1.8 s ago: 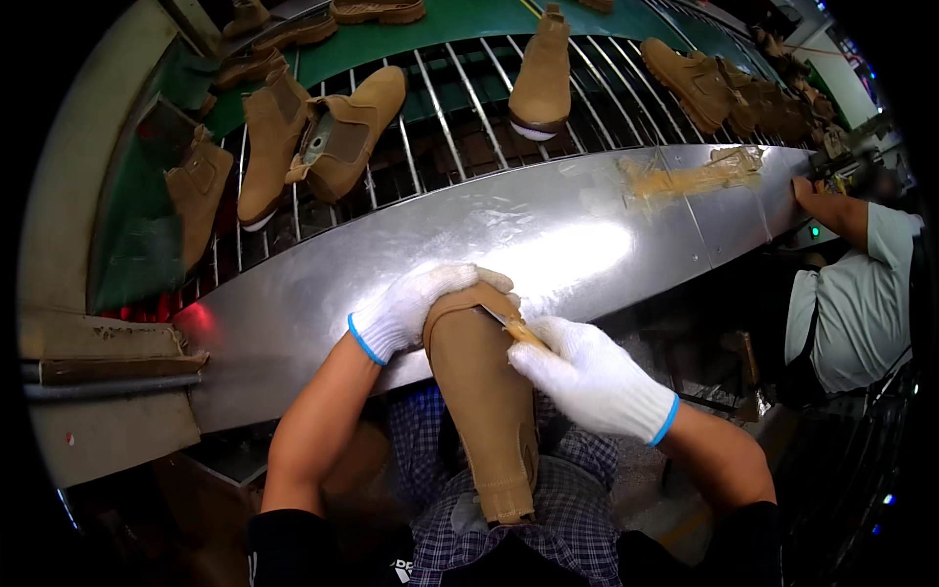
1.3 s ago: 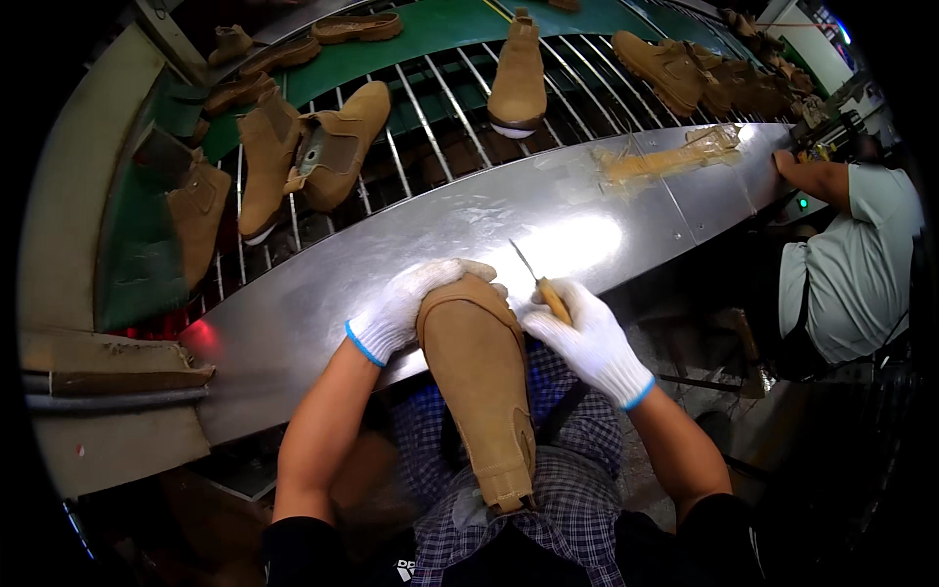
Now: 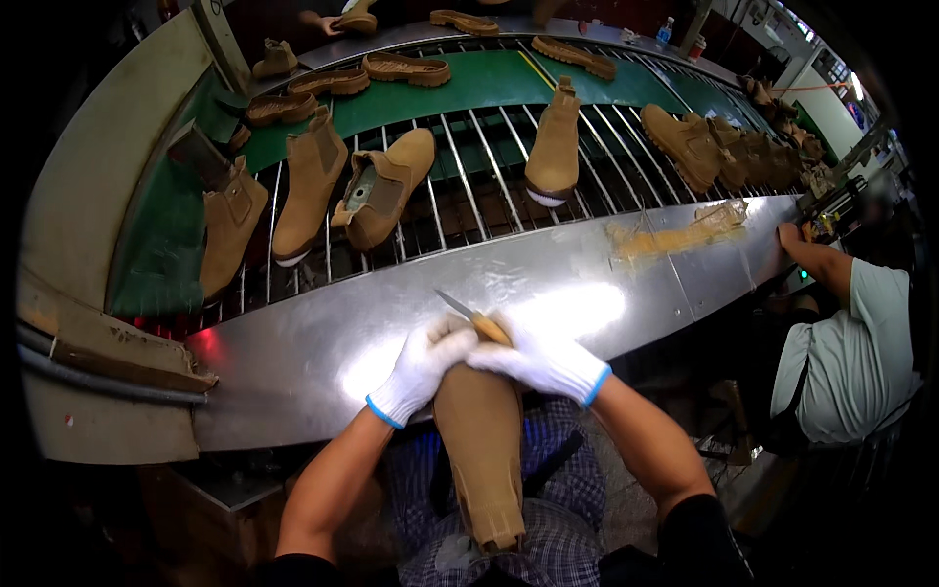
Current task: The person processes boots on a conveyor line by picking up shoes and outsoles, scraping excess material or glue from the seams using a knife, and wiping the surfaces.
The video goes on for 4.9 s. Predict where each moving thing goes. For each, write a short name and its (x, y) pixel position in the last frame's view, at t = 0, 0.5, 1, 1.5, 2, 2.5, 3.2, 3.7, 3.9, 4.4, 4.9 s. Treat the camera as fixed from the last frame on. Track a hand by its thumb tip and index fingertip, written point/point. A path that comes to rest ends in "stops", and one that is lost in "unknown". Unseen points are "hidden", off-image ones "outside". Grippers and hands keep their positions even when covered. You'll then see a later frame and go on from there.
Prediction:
tan suede boot with lugged sole: (480, 440) (487, 433) (406, 419) (453, 275) (416, 383) (516, 331) (560, 280) (614, 318) (592, 337) (551, 439) (520, 464)
wooden-handled knife: (480, 320) (599, 295) stops
left hand: (467, 329)/(478, 327) (372, 462)/(372, 442) (322, 505)/(349, 421) (416, 406)/(344, 260) (394, 496)/(304, 388) (486, 457)/(432, 311) (562, 382)/(468, 280) (584, 369)/(548, 293) (585, 429)/(587, 296) (549, 528)/(571, 452) (513, 546)/(524, 535)
right hand: (467, 354)/(485, 331) (490, 330)/(503, 293) (604, 336)/(558, 323) (532, 261)/(491, 205) (576, 258)/(511, 222) (640, 399)/(552, 192) (654, 306)/(600, 205) (646, 311)/(649, 283) (653, 354)/(659, 310) (619, 500)/(629, 484) (595, 522)/(595, 496)

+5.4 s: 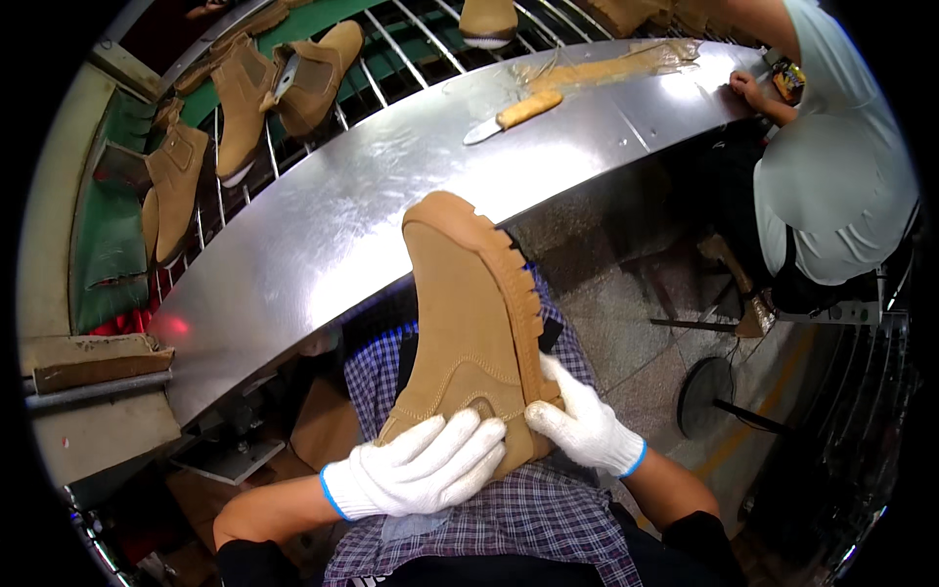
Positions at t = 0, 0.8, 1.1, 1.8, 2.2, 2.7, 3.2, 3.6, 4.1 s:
tan suede boot with lugged sole: (469, 338) (464, 340) (464, 344) (448, 363) (202, 275) (268, 283) (262, 275) stops
wooden-handled knife: (516, 114) (516, 114) (516, 114) (516, 114) (468, 87) (420, 65) (241, 264) (228, 294) (391, 165)
left hand: (470, 460)/(489, 445) (465, 465)/(487, 443) (460, 462)/(484, 443) (452, 461)/(471, 447) (214, 331)/(177, 299) (282, 349)/(275, 368) (266, 305)/(210, 261) (261, 315)/(227, 275) (256, 324)/(218, 273)
right hand: (522, 405)/(521, 348) (495, 349)/(493, 359) (502, 317)/(511, 340) (437, 272)/(503, 274) (497, 130)/(486, 101) (447, 83)/(448, 75) (294, 262)/(302, 223) (269, 289)/(300, 242) (408, 181)/(435, 152)

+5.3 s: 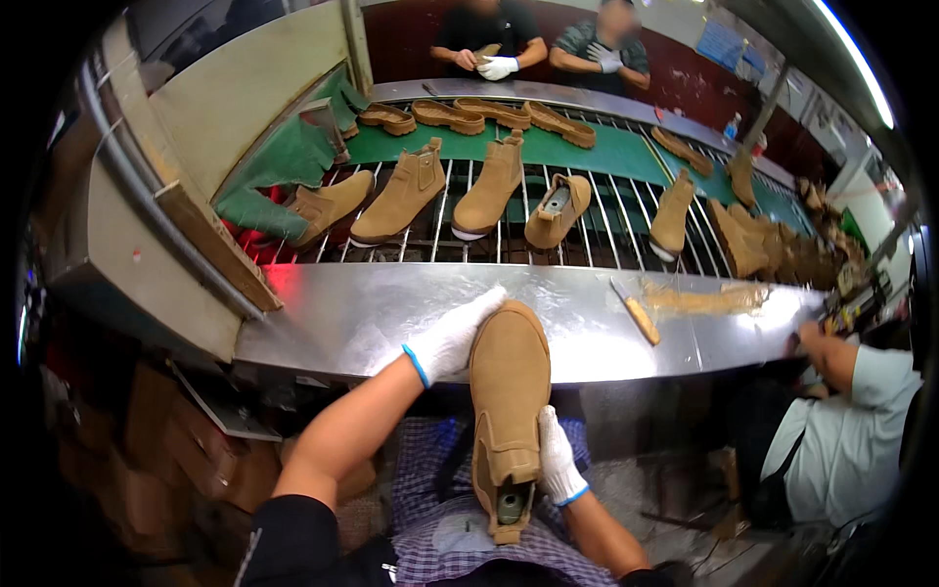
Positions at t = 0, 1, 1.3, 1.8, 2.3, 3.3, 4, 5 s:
tan suede boot with lugged sole: (509, 404) (495, 425) (504, 424) (471, 408) (521, 413) (496, 402) (614, 324) (673, 308)
left hand: (493, 292)/(514, 310) (493, 319)/(509, 326) (507, 327)/(518, 334) (422, 314)/(438, 313) (457, 318)/(471, 306) (480, 311)/(494, 285) (491, 265)/(487, 258) (492, 254)/(489, 247)
right hand: (542, 410)/(517, 408) (543, 377)/(541, 349) (541, 357)/(540, 347) (505, 420)/(486, 414) (547, 411)/(521, 411) (522, 399)/(492, 406) (610, 310)/(590, 314) (782, 250)/(775, 250)

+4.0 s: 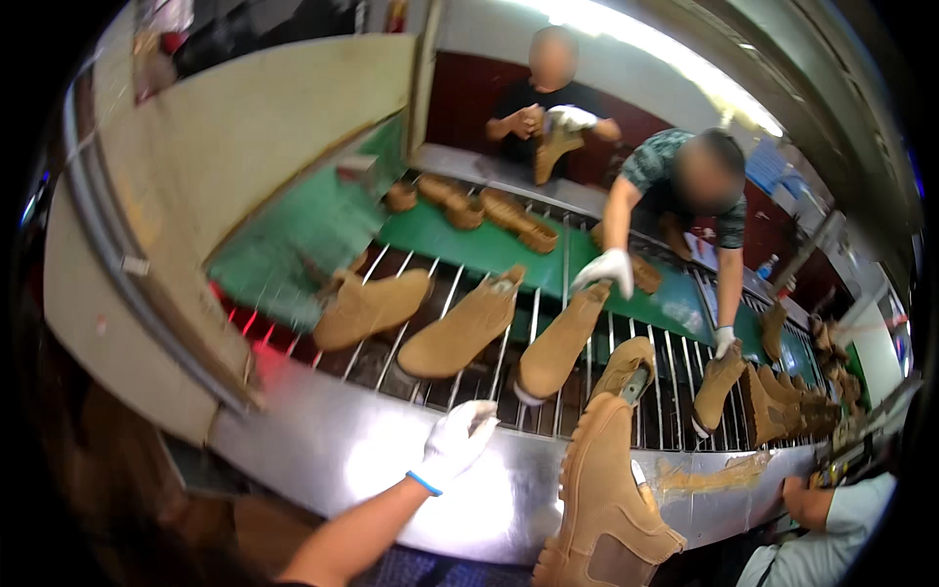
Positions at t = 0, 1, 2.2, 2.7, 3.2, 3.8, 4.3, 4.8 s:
tan suede boot with lugged sole: (605, 506) (665, 475) (679, 398) stops
left hand: (493, 427)/(490, 414) (497, 413)/(495, 400) (465, 411)/(468, 399) (470, 410)/(470, 397) (467, 502)/(474, 484) outside outside outside
right hand: (605, 494)/(583, 489) (790, 433)/(782, 430) (474, 416)/(475, 413) (475, 415)/(475, 412) (463, 520)/(463, 508) outside outside outside

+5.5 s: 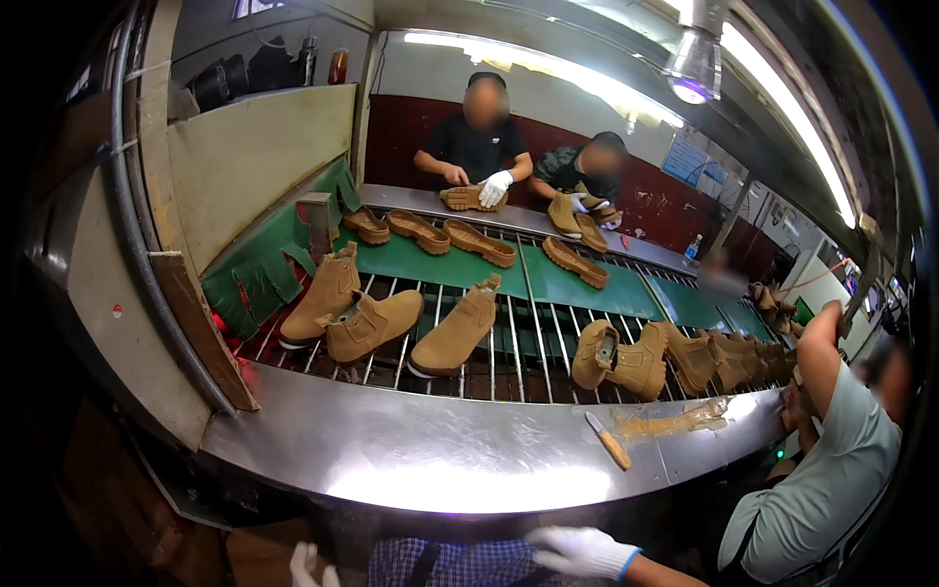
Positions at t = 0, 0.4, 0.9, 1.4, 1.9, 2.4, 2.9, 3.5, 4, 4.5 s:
tan rubber outsole: (418, 230) (418, 230) (418, 230) (418, 230) (418, 230) (413, 225) (357, 199) (348, 206) (357, 229) (364, 231)
tan rubber outsole: hidden hidden hidden (327, 232) (327, 232) (327, 232) (327, 232) (339, 223) (341, 249) (345, 245)
left hand: (331, 571)/(305, 549) (376, 464)/(365, 440) (345, 405)/(342, 395) (353, 415)/(350, 401) (364, 423)/(362, 401) (374, 434)/(370, 411) (375, 428)/(372, 405) (370, 417)/(367, 403) (367, 410)/(364, 396) (363, 408)/(360, 398)
right hand: (545, 556)/(538, 541) (512, 533)/(509, 509) (518, 452)/(519, 434) (502, 282)/(509, 264) (498, 265)/(504, 248) (422, 256)/(418, 243) (346, 234)/(343, 225) (349, 231)/(354, 229) (373, 263)/(361, 253) (384, 261)/(376, 246)

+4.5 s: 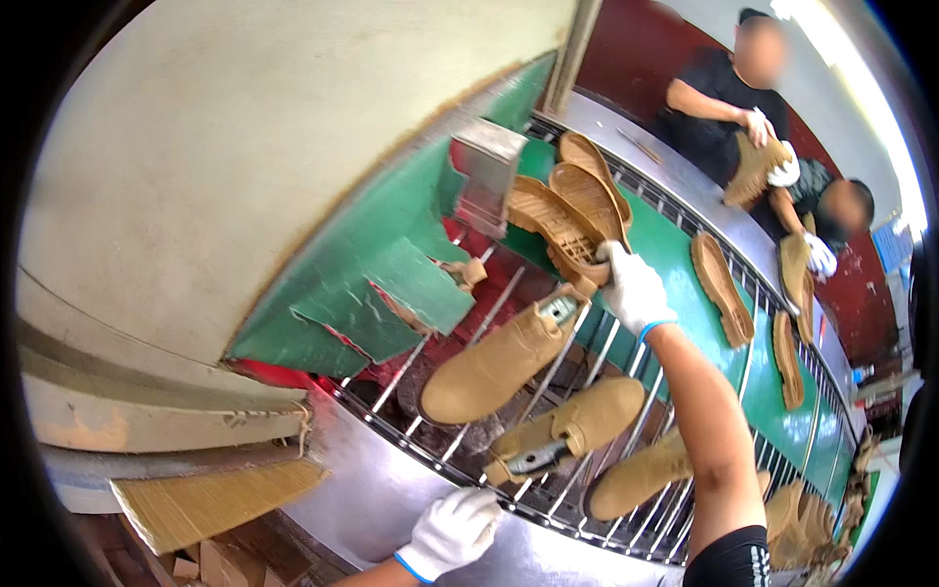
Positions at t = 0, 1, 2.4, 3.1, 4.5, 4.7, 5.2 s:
tan rubber outsole: (590, 210) outside outside outside outside outside outside
tan rubber outsole: (555, 227) (436, 573) outside stops
tan suede boot upper: (565, 431) (565, 431) (565, 431) (602, 457) outside outside outside
tan suede boot upper: (742, 497) (742, 497) (759, 494) (739, 476) stops
left hand: (492, 520)/(494, 511) outside/(401, 549) outside outside outside outside outside
right hand: (607, 283)/(604, 254) outside (769, 524)/(771, 507) (606, 416)/(610, 397) outside outside outside

